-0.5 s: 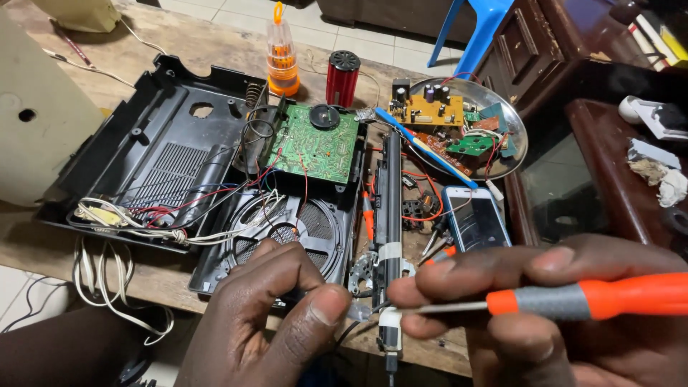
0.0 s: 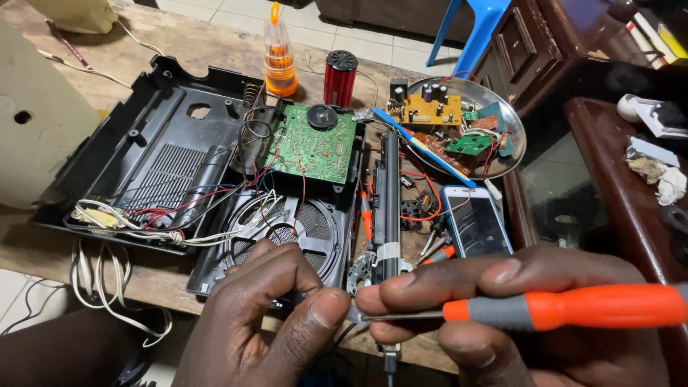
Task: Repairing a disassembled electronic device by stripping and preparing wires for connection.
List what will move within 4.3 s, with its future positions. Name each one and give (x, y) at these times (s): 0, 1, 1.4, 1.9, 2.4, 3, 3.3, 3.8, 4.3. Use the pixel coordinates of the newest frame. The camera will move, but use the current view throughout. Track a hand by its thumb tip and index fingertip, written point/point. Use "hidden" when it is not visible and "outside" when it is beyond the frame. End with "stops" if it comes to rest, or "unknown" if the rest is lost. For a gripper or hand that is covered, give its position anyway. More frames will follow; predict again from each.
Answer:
orange and grey screwdriver: (532, 311) (447, 287) (513, 230) (648, 218) (473, 246) (566, 228) outside hidden hidden
clear plastic pen barrel: (356, 315) (384, 253) (392, 236) (530, 216) (454, 334) (526, 323) (637, 318) (615, 288) (650, 250)
blue-tipped pen ink refill: hidden hidden (325, 237) (282, 215) (341, 247) (447, 192) (617, 172) (687, 205) hidden
left hand: (335, 290)/(311, 318) (360, 295)/(347, 311) (282, 243)/(289, 210) (238, 220)/(225, 202) (302, 248)/(292, 233) (262, 232)/(271, 208) (267, 251)/(275, 210) (274, 259)/(295, 224) (252, 278)/(282, 251)
right hand: outside/(667, 189) (394, 302)/(383, 279) (484, 224)/(494, 220) (616, 204)/(613, 216) (419, 253)/(409, 238) (511, 222)/(503, 223) outside/(687, 224) outside outside

